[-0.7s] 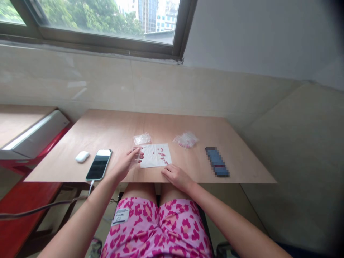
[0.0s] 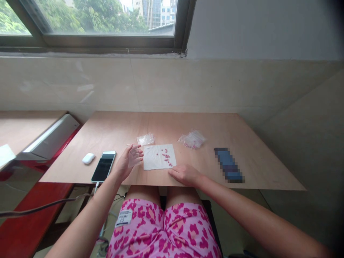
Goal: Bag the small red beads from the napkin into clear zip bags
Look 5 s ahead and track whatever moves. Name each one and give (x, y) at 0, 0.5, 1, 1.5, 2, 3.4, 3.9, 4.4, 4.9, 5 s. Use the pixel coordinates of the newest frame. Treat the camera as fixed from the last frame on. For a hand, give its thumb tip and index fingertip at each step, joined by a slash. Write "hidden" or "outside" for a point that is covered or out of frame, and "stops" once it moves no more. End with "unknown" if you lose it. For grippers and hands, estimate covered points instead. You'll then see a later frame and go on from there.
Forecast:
small clear zip bag: (134, 154) (135, 158) (137, 160) (137, 158) (140, 146) (148, 138) hidden hidden hidden hidden
small clear zip bag with red beads: hidden hidden hidden hidden hidden (198, 135) (176, 175) (169, 176) (167, 178) (165, 182)
left hand: (133, 145)/(140, 146) (135, 148)/(141, 149) (140, 154)/(144, 156) (141, 155)/(145, 156) (144, 150)/(146, 148) (145, 136)/(146, 131) (167, 173)/(171, 171) (158, 173)/(157, 168) stops
right hand: (173, 174)/(171, 176) (161, 156)/(159, 157) (150, 177)/(151, 177) (158, 176)/(157, 178) (159, 168)/(155, 168) (187, 138)/(183, 135) (180, 172)/(176, 169) (178, 180)/(177, 181) (178, 181)/(177, 183) (176, 183)/(176, 185)

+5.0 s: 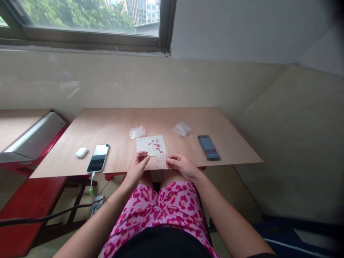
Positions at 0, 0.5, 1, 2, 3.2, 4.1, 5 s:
small clear zip bag with red beads: (157, 162) (160, 173) (160, 172) (161, 173) (160, 171) (156, 171) (164, 167)
left hand: (151, 155)/(149, 154) (162, 166)/(160, 171) (160, 167)/(159, 173) (162, 165)/(161, 172) (167, 177)/(165, 158) (163, 175)/(165, 166) (154, 175)/(162, 160)
right hand: (167, 160)/(166, 163) (160, 168)/(159, 172) (159, 168)/(162, 170) (159, 168)/(162, 171) (161, 167)/(166, 166) (161, 170)/(158, 167) (170, 169)/(166, 165)

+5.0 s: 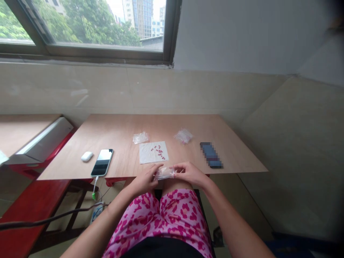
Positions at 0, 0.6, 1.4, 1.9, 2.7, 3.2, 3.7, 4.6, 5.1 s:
small clear zip bag with red beads: (166, 173) (163, 176) (160, 173) (160, 181) (157, 177) (159, 179) (159, 178) (161, 171) (160, 169)
left hand: (155, 181)/(164, 166) (167, 186)/(168, 168) (166, 177)/(168, 173) (167, 175)/(168, 175) (163, 170)/(166, 172) (163, 170)/(167, 172) (162, 169)/(164, 174) (164, 177)/(165, 168) (161, 177)/(159, 170)
right hand: (172, 175)/(168, 171) (166, 180)/(163, 179) (166, 176)/(164, 180) (165, 178)/(161, 175) (165, 173)/(161, 174) (165, 172)/(164, 173) (166, 170)/(163, 171) (168, 169)/(167, 171) (169, 169)/(168, 171)

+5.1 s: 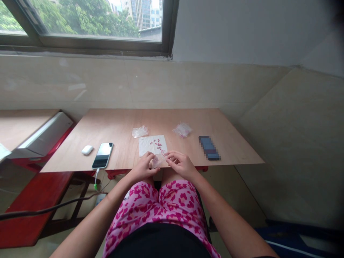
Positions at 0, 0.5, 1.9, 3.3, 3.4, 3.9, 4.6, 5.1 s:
small clear zip bag with red beads: (159, 161) (157, 160) (148, 143) (135, 132) (134, 130) (143, 131) (140, 131) (140, 131)
left hand: (159, 168)/(158, 162) (160, 163)/(161, 155) (147, 146)/(151, 142) (136, 126)/(140, 124) (135, 124)/(139, 121) (143, 130)/(145, 127) (152, 135)/(148, 128) (151, 135)/(149, 127)
right hand: (167, 160)/(167, 162) (165, 164)/(162, 159) (162, 145)/(158, 135) (165, 142)/(162, 140) (165, 142)/(162, 140) (164, 142)/(161, 140) (163, 142)/(160, 141) (182, 129)/(182, 126)

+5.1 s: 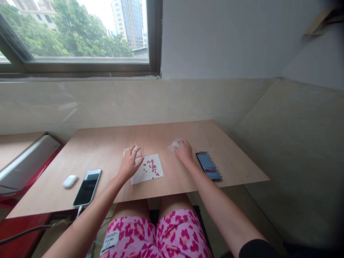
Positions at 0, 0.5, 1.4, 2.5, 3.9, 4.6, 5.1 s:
small clear zip bag with red beads: (175, 145) (175, 147) (155, 193) (153, 193) (153, 211) (154, 209) (154, 214)
left hand: (142, 158)/(140, 149) (147, 192)/(150, 188) (146, 191)/(150, 192) (143, 187)/(146, 188) (154, 205)/(155, 208) (154, 207)/(154, 211) (154, 205)/(155, 213)
right hand: (176, 148)/(176, 144) (178, 149)/(176, 150) (165, 184)/(163, 185) (162, 190)/(161, 186) (152, 207)/(156, 208) (152, 205)/(156, 207) (150, 210)/(155, 210)

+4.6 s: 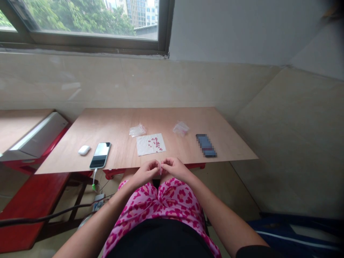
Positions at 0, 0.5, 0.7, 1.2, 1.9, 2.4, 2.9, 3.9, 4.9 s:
small clear zip bag with red beads: (160, 169) (161, 172) (160, 171) (159, 171) (158, 167) (157, 167) (155, 163) (156, 175) (160, 170)
left hand: (161, 168)/(160, 171) (161, 166)/(161, 172) (161, 165)/(160, 173) (157, 172)/(155, 174) (161, 170)/(160, 163) (165, 171)/(164, 159) (162, 166)/(163, 161) (163, 167)/(163, 172) (160, 171)/(166, 167)
right hand: (159, 166)/(162, 168) (158, 168)/(161, 170) (159, 168)/(161, 171) (159, 173)/(162, 173) (160, 167)/(164, 165) (161, 164)/(160, 165) (160, 169)/(156, 169) (163, 171)/(158, 173) (167, 162)/(166, 166)

